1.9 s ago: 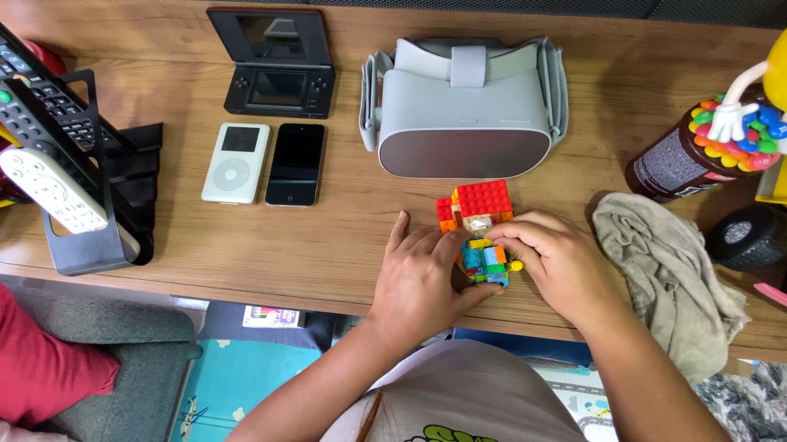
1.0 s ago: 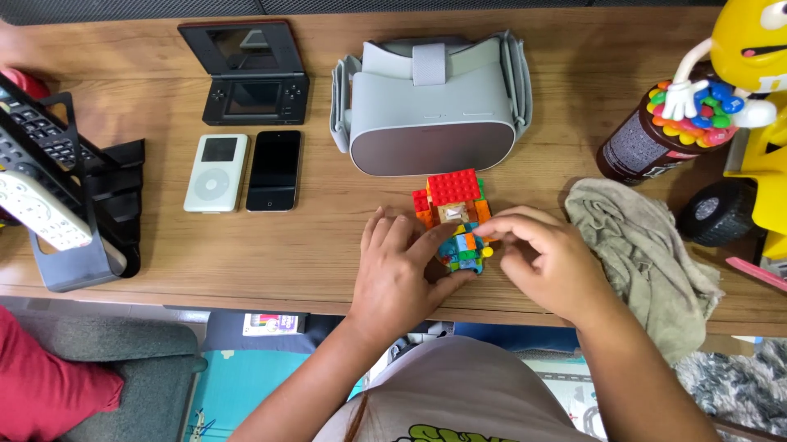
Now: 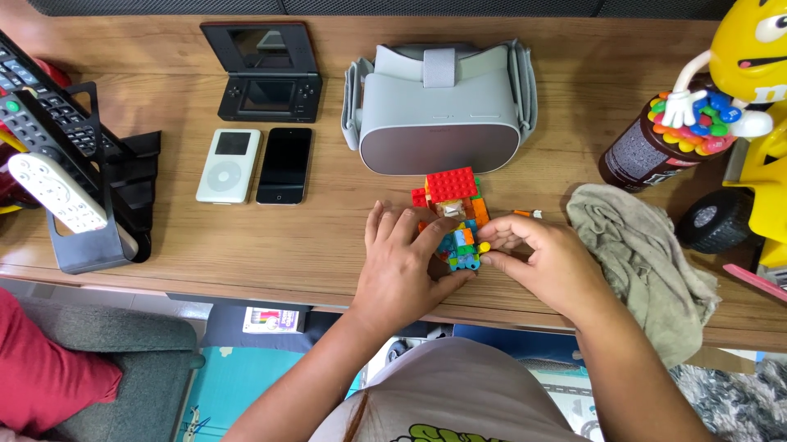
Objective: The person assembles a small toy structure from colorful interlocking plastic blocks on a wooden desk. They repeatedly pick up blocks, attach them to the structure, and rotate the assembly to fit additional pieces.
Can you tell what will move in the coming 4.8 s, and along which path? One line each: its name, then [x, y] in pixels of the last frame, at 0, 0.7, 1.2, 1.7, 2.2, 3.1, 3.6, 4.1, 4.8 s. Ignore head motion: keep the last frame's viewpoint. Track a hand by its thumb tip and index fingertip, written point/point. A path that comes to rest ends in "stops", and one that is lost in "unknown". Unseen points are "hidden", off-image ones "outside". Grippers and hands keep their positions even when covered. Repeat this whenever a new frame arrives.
multicolored block structure with red roof: [454, 216] [454, 216] [448, 219] [447, 217] [446, 218] [458, 238] [460, 232] [467, 225] [451, 230]
small blue-green block cluster with gray rod: [465, 241] [465, 242] [463, 243] [462, 243] [461, 243] [472, 266] [472, 259] [486, 258] [465, 267]
small yellow brick: [462, 226] [463, 226] hidden hidden hidden [442, 262] [438, 253] [479, 230] [492, 229]
left hand: [465, 273]/[453, 223] [465, 277]/[454, 221] [464, 279]/[446, 227] [467, 280]/[448, 221] [465, 282]/[446, 216] [467, 290]/[445, 237] [450, 271]/[444, 235] [479, 247]/[479, 222] [427, 218]/[433, 193]
right hand: [488, 261]/[483, 238] [500, 251]/[480, 231] [498, 242]/[461, 225] [496, 243]/[462, 222] [494, 246]/[458, 219] [476, 243]/[467, 238] [475, 243]/[470, 235] [481, 234]/[479, 208] [502, 231]/[504, 218]

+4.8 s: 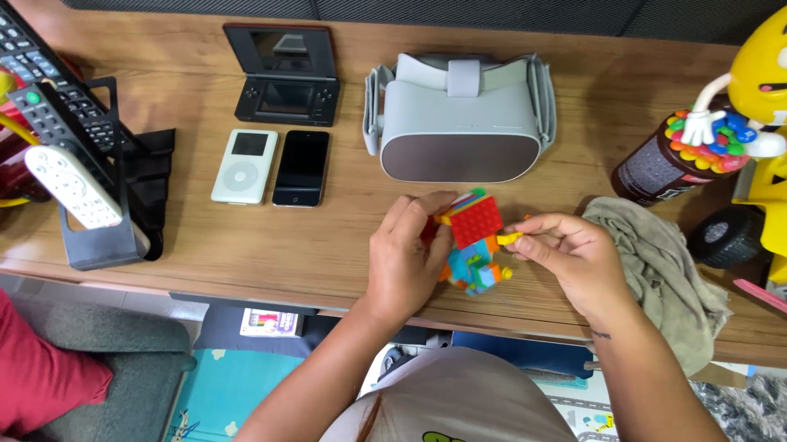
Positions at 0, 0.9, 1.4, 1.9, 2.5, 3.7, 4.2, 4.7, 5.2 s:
multicolored block structure with red roof: [471, 238] [488, 238] [504, 231] [512, 228] [516, 232] [454, 218] [460, 218] [470, 219] [468, 221]
small blue-green block cluster with gray rod: [484, 275] [489, 273] [508, 268] [511, 263] [503, 270] [475, 251] [479, 248] [489, 243] [482, 249]
small yellow brick: [508, 238] [495, 248] [500, 243] [502, 239] [501, 247] [513, 235] [511, 255] stops
left hand: [447, 225]/[456, 201] [457, 226]/[462, 181] [470, 231]/[477, 192] [483, 241]/[492, 197] [486, 244]/[500, 198] [438, 223]/[427, 189] [446, 227]/[416, 188] [489, 291]/[466, 221] [478, 282]/[465, 233]
right hand: [518, 241]/[519, 228] [498, 251]/[496, 233] [505, 253]/[505, 231] [499, 243]/[518, 219] [507, 253]/[525, 233] [525, 242]/[526, 232] [489, 282]/[471, 226] [476, 270]/[479, 219] [478, 270]/[477, 225]

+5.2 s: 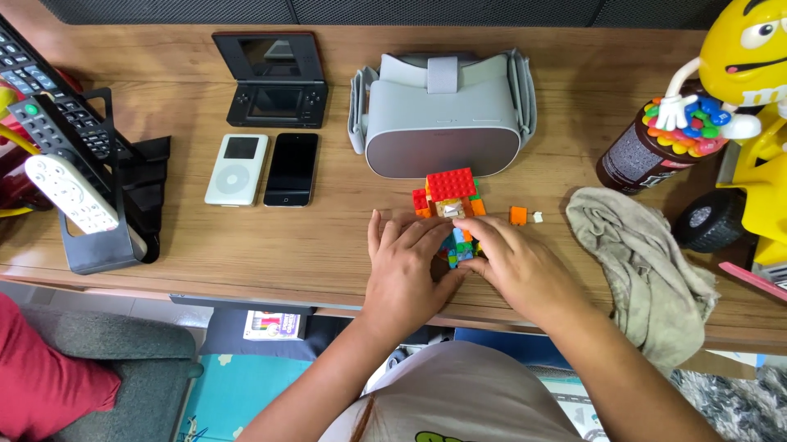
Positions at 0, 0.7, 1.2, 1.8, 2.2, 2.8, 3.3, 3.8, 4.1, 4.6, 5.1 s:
small blue-green block cluster with gray rod: [462, 239] [461, 238] [508, 201] [514, 217] [499, 196] stops
small lime green brick: hidden hidden [457, 237] [451, 239] [444, 240] [449, 250] [452, 239] hidden hidden hidden hidden
left hand: [465, 275]/[451, 227] [461, 274]/[452, 226] [463, 274]/[450, 226] [463, 277]/[446, 234] [463, 273]/[441, 233] [475, 303]/[412, 245] [439, 246]/[435, 259] [434, 239]/[436, 258] [434, 242]/[434, 255] [434, 245]/[431, 246] [441, 249]/[432, 230]
right hand: [464, 262]/[461, 218] [463, 262]/[461, 218] [501, 231]/[512, 180] [506, 241]/[518, 199] [504, 235]/[524, 180] [479, 246]/[498, 230] [473, 232]/[474, 223] [454, 232]/[446, 236] [453, 235]/[452, 232] [446, 247]/[450, 230] [444, 240]/[460, 223]

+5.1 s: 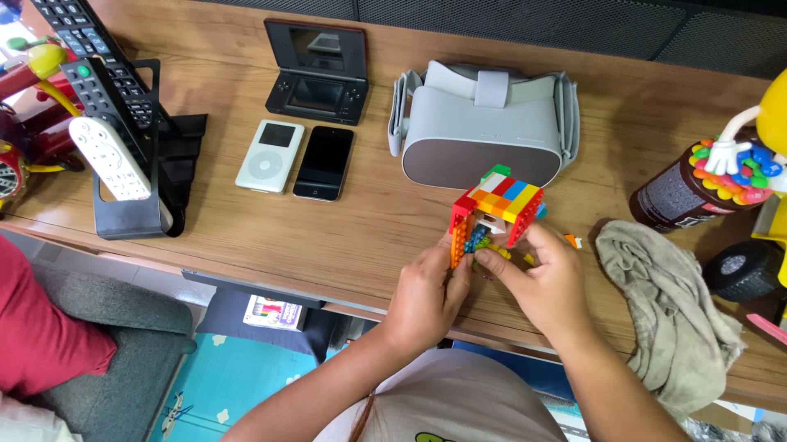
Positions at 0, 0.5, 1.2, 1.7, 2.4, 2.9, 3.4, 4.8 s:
multicolored block structure with red roof: [493, 217] [472, 225] [477, 226] [477, 227] [452, 222] [448, 223] [491, 205] [509, 228]
left hand: [473, 260]/[464, 240] [468, 253]/[468, 263] [469, 250]/[465, 268] [472, 248]/[469, 268] [437, 207]/[456, 232] [432, 206]/[451, 226] [477, 249]/[484, 225] [514, 259]/[511, 231]
right hand: [476, 251]/[495, 236] [472, 255]/[494, 254] [475, 253]/[507, 254] [472, 257]/[505, 255] [518, 235]/[507, 220] [495, 256]/[490, 233] [495, 253]/[497, 233] [484, 254]/[496, 239]

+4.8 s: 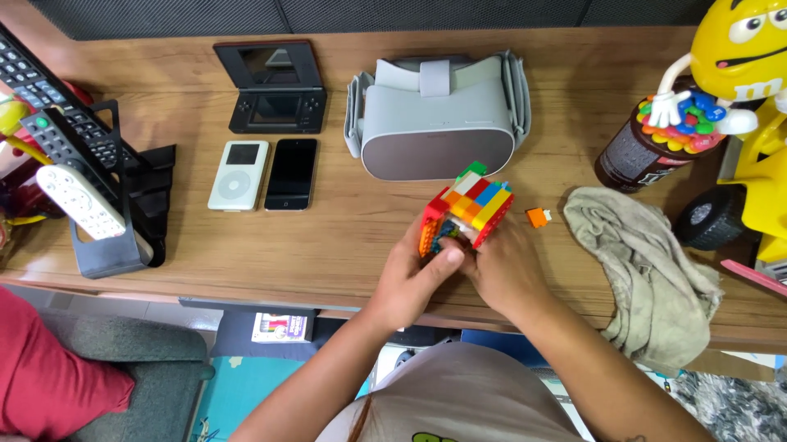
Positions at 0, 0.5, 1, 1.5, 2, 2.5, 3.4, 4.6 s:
multicolored block structure with red roof: [464, 214] [448, 210] [447, 210] [423, 196] [411, 206] [419, 211] [423, 213] [436, 221]
small lime green brick: hidden hidden hidden hidden [448, 236] [511, 250] [542, 259] [552, 245]
left hand: [464, 244]/[464, 216] [442, 224]/[451, 248] [442, 225]/[450, 248] [421, 202]/[439, 223] [397, 190]/[424, 196] [402, 210]/[427, 198] [402, 215]/[428, 198] [402, 215]/[451, 199]
right hand: [447, 243]/[458, 226] [427, 238]/[463, 253] [425, 235]/[459, 253] [441, 223]/[457, 229] [439, 238]/[446, 232] [500, 257]/[520, 239] [540, 264]/[546, 250] [569, 228]/[558, 218]

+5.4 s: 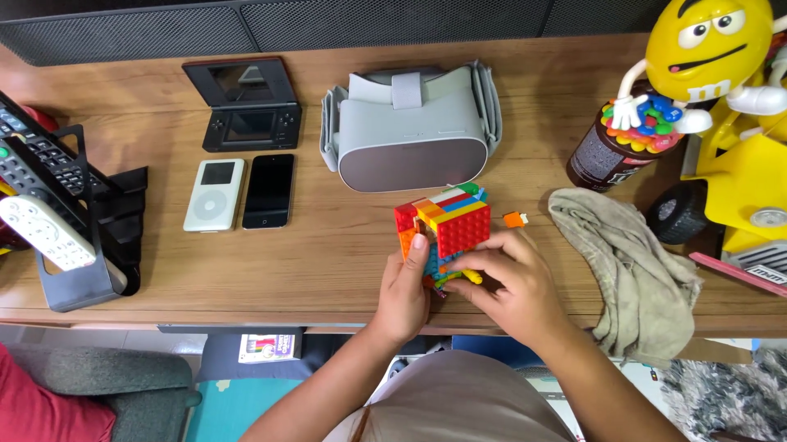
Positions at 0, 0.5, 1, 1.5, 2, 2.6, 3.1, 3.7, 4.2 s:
multicolored block structure with red roof: [444, 235] [443, 229] [427, 242] [430, 247] [428, 246] stops
small blue-green block cluster with gray rod: [480, 194] [480, 194] [480, 194] [480, 194] [474, 199] [475, 221] [458, 241] [441, 252] [430, 251]
left hand: [420, 220]/[457, 240] [445, 241]/[458, 243] [431, 266]/[377, 204] [429, 265]/[393, 210] [437, 303]/[421, 256] [428, 294]/[423, 258] [428, 275]/[421, 245] [431, 250]/[434, 240] [429, 293]/[416, 259]
right hand: [446, 277]/[452, 262] [454, 267]/[459, 266] [449, 276]/[453, 278] [459, 274]/[459, 261] [461, 202]/[468, 187] [498, 226]/[467, 199] [462, 236]/[461, 221] [450, 265]/[429, 228] [441, 261]/[433, 245]

